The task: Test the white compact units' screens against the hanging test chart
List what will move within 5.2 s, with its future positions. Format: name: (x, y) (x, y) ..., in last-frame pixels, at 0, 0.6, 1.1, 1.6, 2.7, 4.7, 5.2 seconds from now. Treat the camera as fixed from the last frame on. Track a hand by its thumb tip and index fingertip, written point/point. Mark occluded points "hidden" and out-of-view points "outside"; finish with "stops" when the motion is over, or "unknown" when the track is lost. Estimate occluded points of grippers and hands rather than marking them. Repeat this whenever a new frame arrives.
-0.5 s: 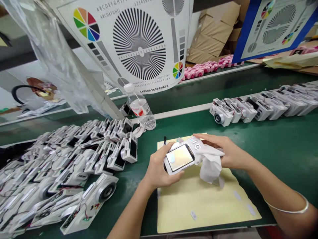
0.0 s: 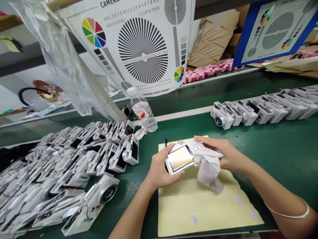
white compact camera with flip screen: (185, 156) (181, 148) (191, 157) (194, 154) (195, 156) (195, 149) (195, 149)
white wiping cloth: (210, 170) (211, 173) (218, 174) stops
left hand: (183, 170)/(178, 146) (178, 160)/(171, 144) (182, 171)/(177, 146) (187, 170)/(175, 146) (191, 172)/(177, 150) unknown
right hand: (203, 160)/(193, 140) (210, 160)/(201, 161) (205, 153)/(197, 135) (202, 154)/(198, 138) (204, 155)/(200, 141) unknown

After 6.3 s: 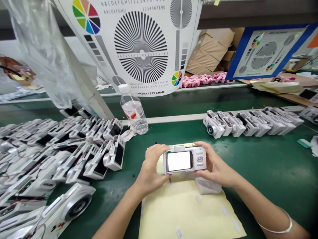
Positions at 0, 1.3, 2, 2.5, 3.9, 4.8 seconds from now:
left hand: (168, 166)/(170, 149) (180, 173)/(174, 151) (180, 173)/(173, 152) stops
right hand: (195, 170)/(193, 143) (199, 161)/(195, 145) (199, 161)/(196, 147) (199, 159)/(196, 148) stops

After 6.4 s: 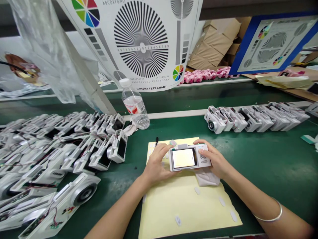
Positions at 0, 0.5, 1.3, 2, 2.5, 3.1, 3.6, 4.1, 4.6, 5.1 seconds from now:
white compact camera with flip screen: (189, 157) (189, 157) (189, 157) (188, 157) (183, 168) (177, 194) (180, 187) (201, 165) (195, 167) (193, 165)
left hand: (180, 168)/(176, 148) (180, 168)/(175, 147) (180, 167)/(174, 147) (180, 169)/(175, 144) (172, 181)/(173, 162) (152, 154)/(146, 169) (144, 149)/(151, 172) (181, 183)/(178, 149) (187, 192)/(175, 155) (187, 193)/(174, 156)
right hand: (197, 150)/(195, 144) (198, 148)/(194, 143) (198, 149)/(194, 141) (199, 147)/(194, 143) (191, 156)/(186, 153) (195, 173)/(184, 167) (205, 174)/(193, 164) unknown

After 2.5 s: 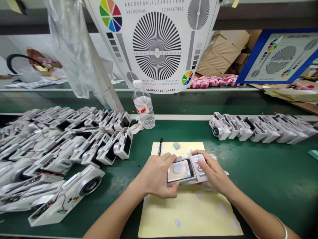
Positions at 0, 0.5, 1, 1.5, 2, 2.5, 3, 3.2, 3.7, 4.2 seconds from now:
white compact camera with flip screen: (187, 170) (181, 194) (185, 187) (206, 168) (200, 169) (198, 167) (199, 167) (199, 167) (198, 167) (195, 160)
left hand: (175, 182)/(177, 164) (159, 152)/(152, 166) (154, 147)/(157, 170) (184, 184)/(185, 151) (190, 193)/(182, 155) (191, 193)/(180, 156) (190, 189)/(181, 154) (189, 189)/(181, 153) (189, 189)/(181, 154) (186, 196)/(178, 153)
right hand: (196, 159)/(191, 155) (200, 175)/(189, 168) (209, 178)/(197, 166) unknown

